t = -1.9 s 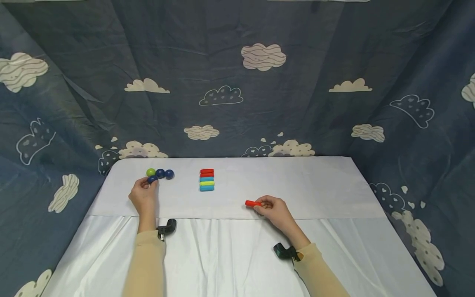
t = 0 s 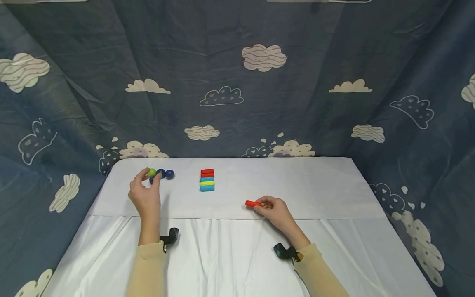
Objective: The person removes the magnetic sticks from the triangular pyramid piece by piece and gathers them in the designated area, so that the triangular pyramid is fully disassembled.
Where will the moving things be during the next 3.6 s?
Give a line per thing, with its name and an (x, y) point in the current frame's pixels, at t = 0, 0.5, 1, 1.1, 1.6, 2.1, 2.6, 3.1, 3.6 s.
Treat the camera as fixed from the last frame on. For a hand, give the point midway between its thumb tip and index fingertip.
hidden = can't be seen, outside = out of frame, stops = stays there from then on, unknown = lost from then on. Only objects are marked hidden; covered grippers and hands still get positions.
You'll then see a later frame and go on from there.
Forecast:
red magnetic stick: (253, 204) (253, 204) (250, 205) (248, 206) (245, 208) (231, 199) (212, 195) (208, 194) (208, 194)
left hand: (163, 171) (227, 185) (249, 204) (250, 205) (248, 207) (233, 199) (216, 193) (210, 193) (211, 193)
right hand: (262, 205) (261, 205) (259, 207) (257, 208) (254, 209) (243, 199) (225, 195) (220, 194) (220, 194)

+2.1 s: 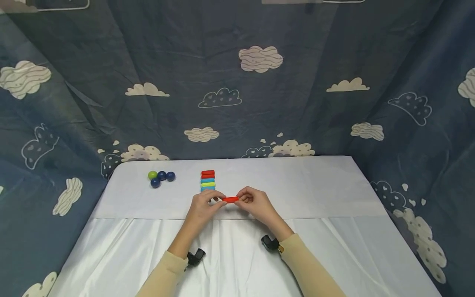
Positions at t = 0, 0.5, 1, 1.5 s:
red magnetic stick: (231, 200) (213, 196) (209, 195) (209, 195)
left hand: (233, 199) (216, 194) (211, 194) (212, 194)
right hand: (243, 199) (226, 195) (221, 195) (221, 195)

